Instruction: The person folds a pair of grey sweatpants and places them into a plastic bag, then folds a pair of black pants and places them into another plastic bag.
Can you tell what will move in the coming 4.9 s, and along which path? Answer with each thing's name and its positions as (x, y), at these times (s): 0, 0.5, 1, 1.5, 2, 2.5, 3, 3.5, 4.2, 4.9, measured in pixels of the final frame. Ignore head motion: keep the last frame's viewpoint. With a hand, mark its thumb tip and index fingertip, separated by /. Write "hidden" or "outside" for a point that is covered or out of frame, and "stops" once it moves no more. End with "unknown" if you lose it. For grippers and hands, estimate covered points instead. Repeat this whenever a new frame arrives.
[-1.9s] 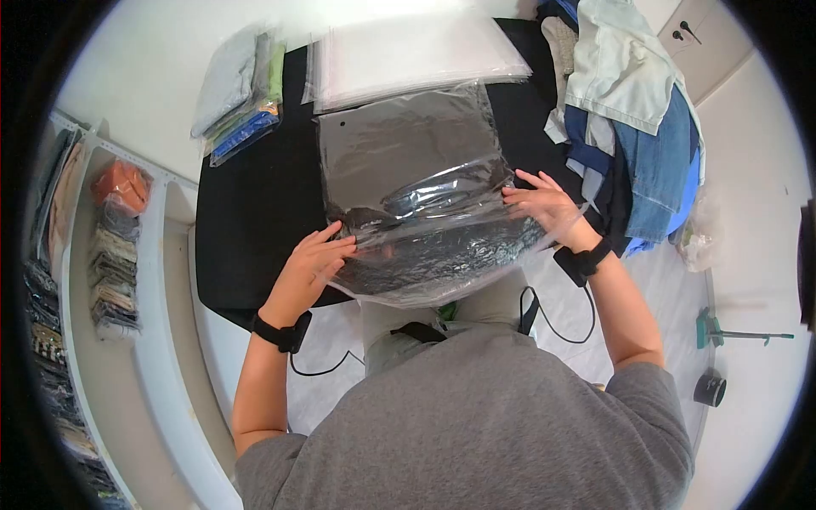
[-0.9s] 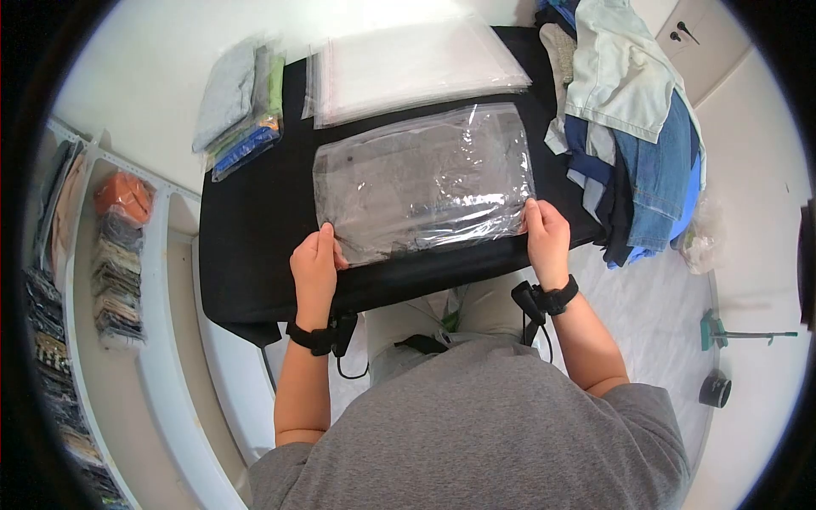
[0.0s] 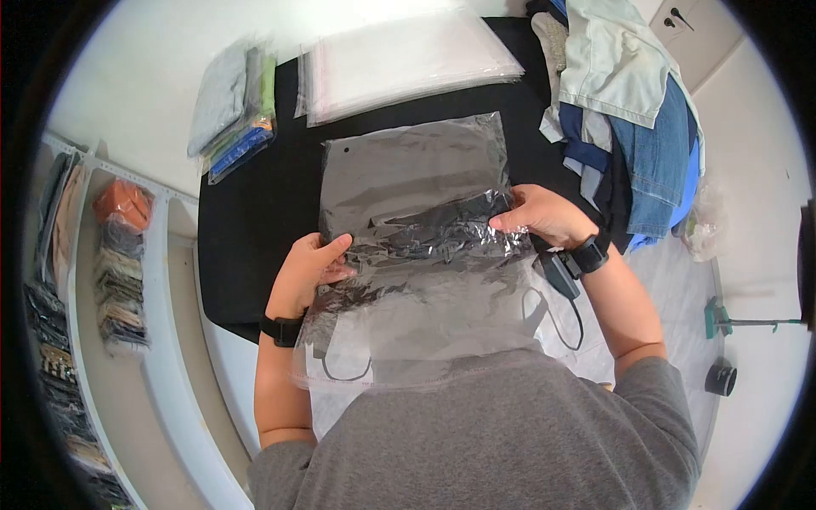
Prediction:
dark pants in a clear plastic bag: (417, 204) (419, 201) (419, 201) (420, 191) (423, 184) (423, 182) (430, 170) (431, 170) (418, 168) (419, 166)
left hand: (347, 235)/(338, 249) (358, 243)/(352, 242) (347, 242)/(350, 255) (351, 229)/(349, 242) (345, 280)/(354, 250) (345, 257)/(357, 256) (335, 214)/(349, 244) (338, 215)/(349, 247) (402, 212)/(408, 168) (403, 212)/(410, 172)
right hand: (491, 221)/(484, 210) (489, 215)/(489, 218) (508, 211)/(506, 220) (510, 203)/(505, 200) (531, 222)/(520, 196) (527, 210)/(519, 210) (527, 182)/(523, 202) (450, 215)/(441, 178) (460, 190)/(444, 158) (456, 190)/(442, 159)

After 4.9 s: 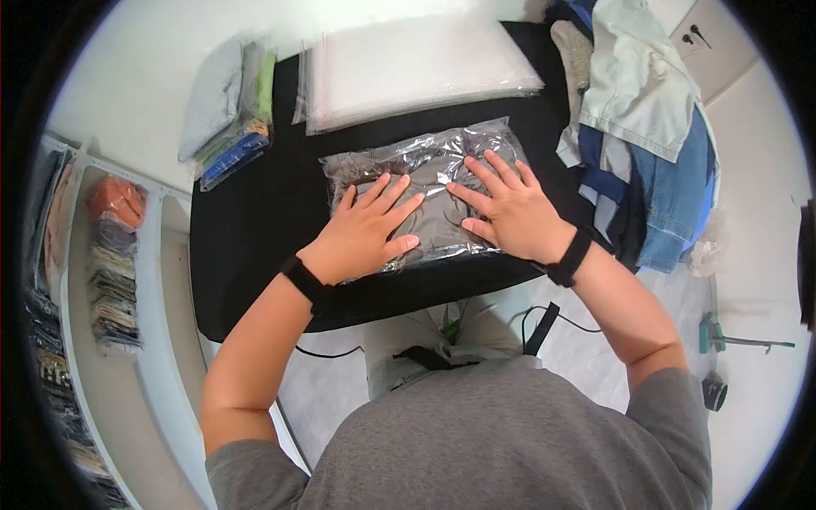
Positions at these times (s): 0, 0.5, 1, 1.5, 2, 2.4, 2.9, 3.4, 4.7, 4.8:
dark pants in a clear plastic bag: (428, 193) (430, 193) (430, 191) (440, 192) (456, 209) (400, 201) (406, 194) (413, 212) (160, 103) (141, 84)
left hand: (409, 243)/(419, 198) (437, 231)/(437, 178) (431, 229)/(437, 178) (372, 305)/(378, 245) (331, 249)/(343, 233) (265, 221)/(285, 197) (310, 231)/(308, 221) (328, 240)/(324, 249) (133, 202)/(135, 189) (127, 158)/(123, 150)
right hand: (467, 221)/(454, 185) (474, 214)/(453, 184) (473, 210)/(451, 179) (522, 244)/(503, 212) (542, 270)/(527, 212) (501, 236)/(492, 183) (507, 193)/(500, 194) (502, 226)/(498, 219) outside outside/(298, 9)

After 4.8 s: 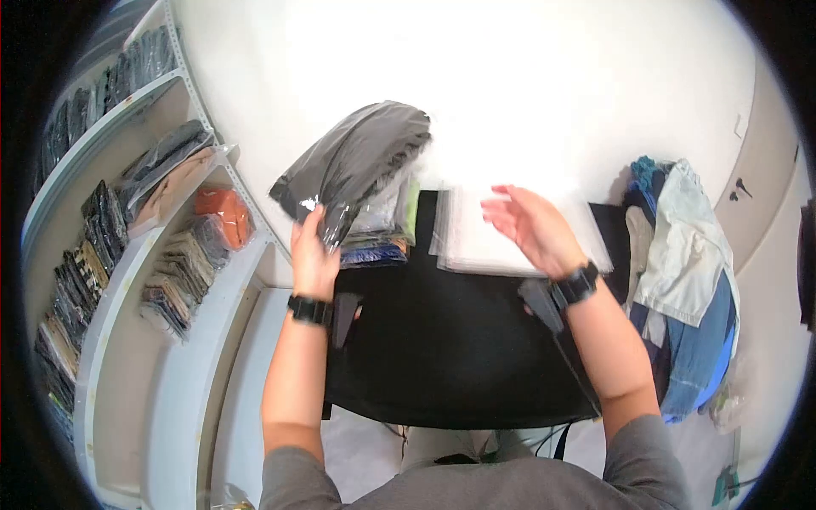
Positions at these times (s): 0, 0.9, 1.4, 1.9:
dark pants in a clear plastic bag: (353, 162) (372, 177) (385, 180) (385, 180)
left hand: (322, 210)/(315, 199) (374, 201)/(388, 228) (440, 283)/(437, 292) (438, 284)/(437, 292)
right hand: (513, 188)/(493, 191) (595, 330)/(586, 329) (666, 299)/(660, 296) (711, 264)/(710, 268)

